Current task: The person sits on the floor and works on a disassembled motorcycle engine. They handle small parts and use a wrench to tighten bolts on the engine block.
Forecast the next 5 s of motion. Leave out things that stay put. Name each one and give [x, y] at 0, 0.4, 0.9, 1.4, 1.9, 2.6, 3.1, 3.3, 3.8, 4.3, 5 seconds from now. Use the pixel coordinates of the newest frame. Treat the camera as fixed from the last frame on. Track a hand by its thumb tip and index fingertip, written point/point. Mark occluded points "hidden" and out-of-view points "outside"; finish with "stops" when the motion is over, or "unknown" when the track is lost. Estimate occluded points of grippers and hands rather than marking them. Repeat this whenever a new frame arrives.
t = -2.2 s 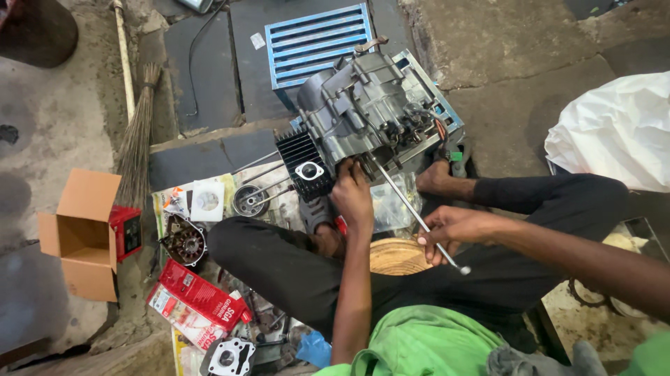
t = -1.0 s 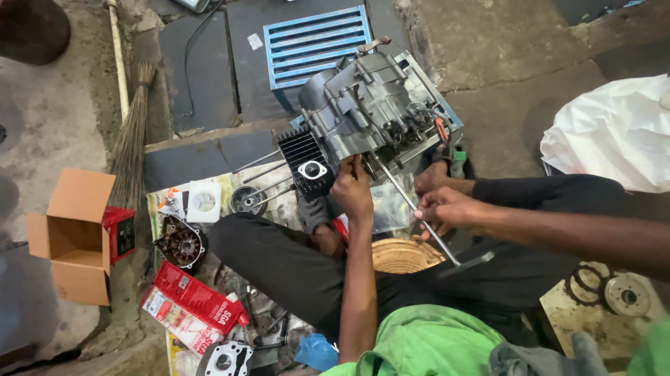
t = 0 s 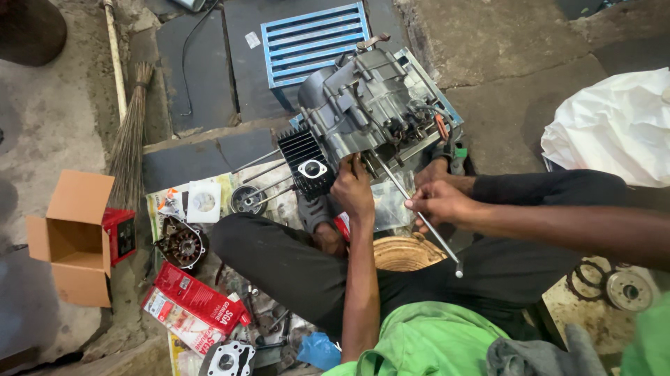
left hand: [356, 155]/[354, 155] [393, 184]/[412, 189] [401, 186]/[406, 191] [313, 180]/[303, 193] [300, 180]/[300, 187] [283, 183]/[292, 183] [283, 187]/[286, 186] [291, 184]/[290, 184] [299, 181]/[294, 182] [311, 181]/[304, 181] [309, 183]/[304, 193]
right hand: [405, 202]/[411, 207] [413, 197]/[412, 205] [437, 255]/[439, 233] [436, 257]/[434, 235] [440, 253]/[429, 235] [445, 265]/[437, 247] [437, 257]/[434, 241] [436, 256]/[435, 240] [437, 256]/[437, 233] [425, 263]/[426, 246] [423, 283]/[423, 247]

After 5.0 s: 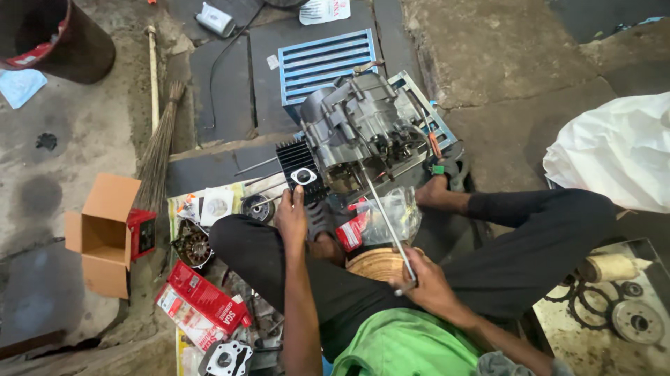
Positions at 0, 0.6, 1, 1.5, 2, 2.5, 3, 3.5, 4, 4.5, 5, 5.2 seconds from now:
slim steel T-handle wrench: [386, 222] [394, 222] [391, 222] [387, 222] [386, 220] [391, 221] [388, 224] [431, 251] [396, 210] [385, 210] [389, 215] [389, 215]
left hand: [300, 185]/[297, 195] [301, 186]/[298, 193] [299, 187]/[298, 193] [299, 188]/[297, 194] [298, 188]/[296, 193] [298, 188]/[296, 195] [298, 189]/[296, 193] [299, 191]/[279, 193] [292, 196]/[271, 184] [269, 206]/[251, 200] [253, 215]/[235, 211] [262, 211]/[243, 207]
right hand: [393, 279]/[396, 247] [416, 268]/[410, 251] [409, 265]/[404, 249] [407, 265]/[406, 243] [402, 262]/[402, 245] [407, 267]/[409, 254] [411, 270]/[412, 261] [461, 280]/[458, 272] [400, 223]/[405, 214] [391, 234]/[387, 226] [403, 265]/[398, 257] [389, 260]/[386, 250]

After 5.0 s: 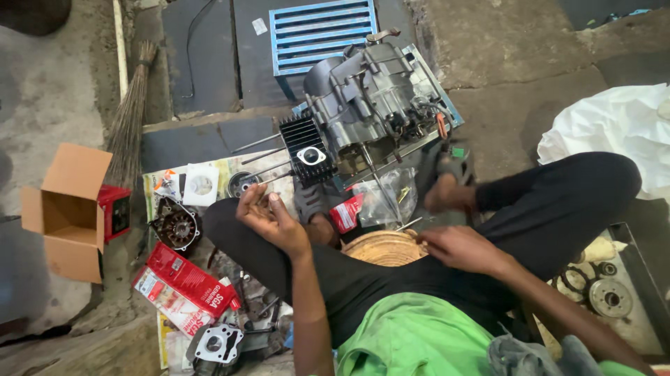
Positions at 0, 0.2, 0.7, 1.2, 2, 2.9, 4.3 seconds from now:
left hand: [273, 196]/[253, 191] [281, 192]/[261, 187] [304, 183]/[288, 177] [297, 182]/[279, 178] [292, 185]/[274, 179] stops
right hand: [427, 250]/[420, 241] [411, 245]/[406, 235] [408, 252]/[398, 244] [407, 252]/[404, 241] [404, 251]/[398, 239] [399, 250]/[397, 239] [419, 213]/[414, 203]

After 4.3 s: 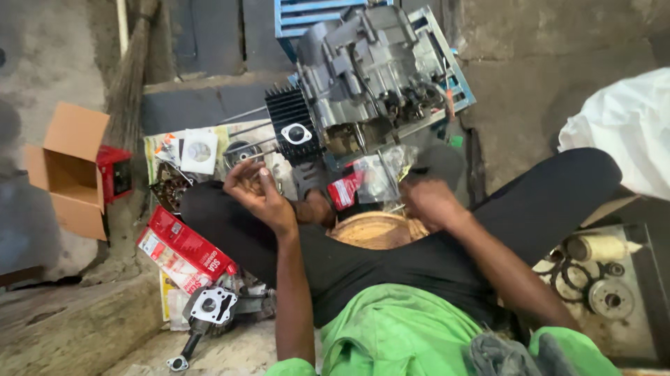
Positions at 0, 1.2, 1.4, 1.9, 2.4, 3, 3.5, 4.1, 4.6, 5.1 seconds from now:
steel T-handle wrench with thick socket: hidden hidden [386, 159] [424, 233] [385, 226] [359, 193] [355, 205] [348, 205] [352, 215] [379, 195]
clear plastic parts bag: [378, 176] [378, 176] [390, 165] [422, 173] [441, 159] stops
left hand: [264, 171]/[241, 165] [245, 153]/[223, 145] [246, 172]/[225, 166] [344, 196]/[344, 186] [385, 234]/[391, 228] [306, 109]/[311, 95] [291, 123]/[304, 110] [312, 130]/[304, 106] [314, 131]/[304, 104] [317, 129]/[308, 102]
right hand: [408, 203]/[405, 191] [378, 171]/[387, 163] [402, 186]/[405, 180] [445, 246]/[449, 195] [412, 279]/[409, 280] [372, 242]/[369, 243] [371, 251]/[366, 251] [364, 245]/[363, 258] [367, 268]/[367, 268] [384, 241]/[384, 242]

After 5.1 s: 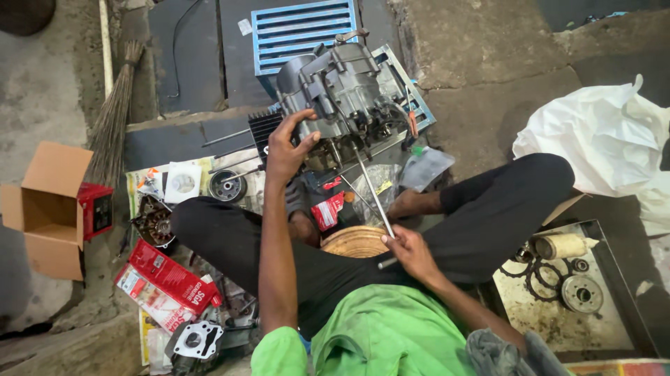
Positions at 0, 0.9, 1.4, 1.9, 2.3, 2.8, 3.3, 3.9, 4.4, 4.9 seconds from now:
steel T-handle wrench with thick socket: [375, 196] [379, 190] [379, 194] [361, 201] [357, 217] [346, 212] [332, 212] [334, 210] [333, 208] [327, 204]
left hand: [319, 134]/[310, 112] [320, 133]/[310, 111] [318, 135]/[308, 112] [298, 123]/[305, 110] [293, 119]/[305, 110] [296, 120]/[307, 110] [299, 121]/[308, 109] [301, 128]/[306, 114] stops
right hand: [384, 238]/[384, 240] [391, 233]/[401, 230] [390, 234]/[397, 229] [383, 252]/[384, 243] [375, 254]/[377, 251] [366, 251]/[368, 248] [344, 259]/[348, 246] [352, 259]/[354, 245] [350, 258]/[346, 245] [347, 257]/[346, 242]

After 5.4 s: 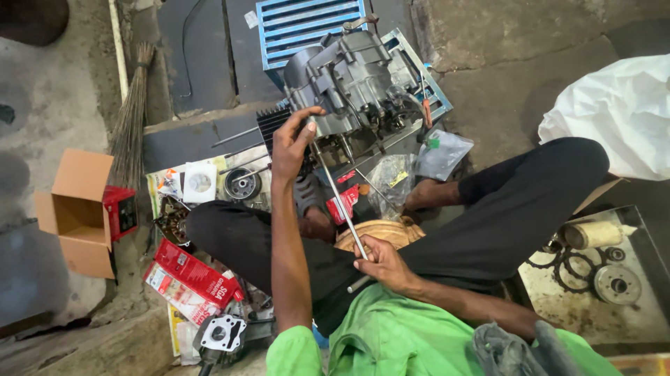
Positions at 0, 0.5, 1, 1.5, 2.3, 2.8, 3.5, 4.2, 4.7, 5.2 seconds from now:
steel T-handle wrench with thick socket: [340, 203] [398, 195] [395, 177] [396, 175] [398, 184] [389, 178] [374, 175] [380, 178] stops
metal timing chain: hidden hidden hidden hidden hidden hidden hidden [274, 166] [243, 165] [242, 164]
left hand: [314, 124]/[319, 111] [327, 132]/[317, 106] [327, 132]/[317, 106] [328, 131]/[317, 105] [324, 128]/[317, 102] [306, 117]/[293, 96] [244, 138]/[242, 130] [284, 167]/[277, 160] [227, 173]/[212, 174] [228, 171]/[213, 174]
right hand: [356, 266]/[359, 258] [417, 268]/[414, 259] [408, 236]/[405, 226] [414, 231]/[408, 223] [417, 256]/[418, 245] [402, 207]/[408, 202] [373, 200]/[372, 190] [352, 245]/[345, 231] [365, 240]/[358, 226] [370, 241]/[360, 226]

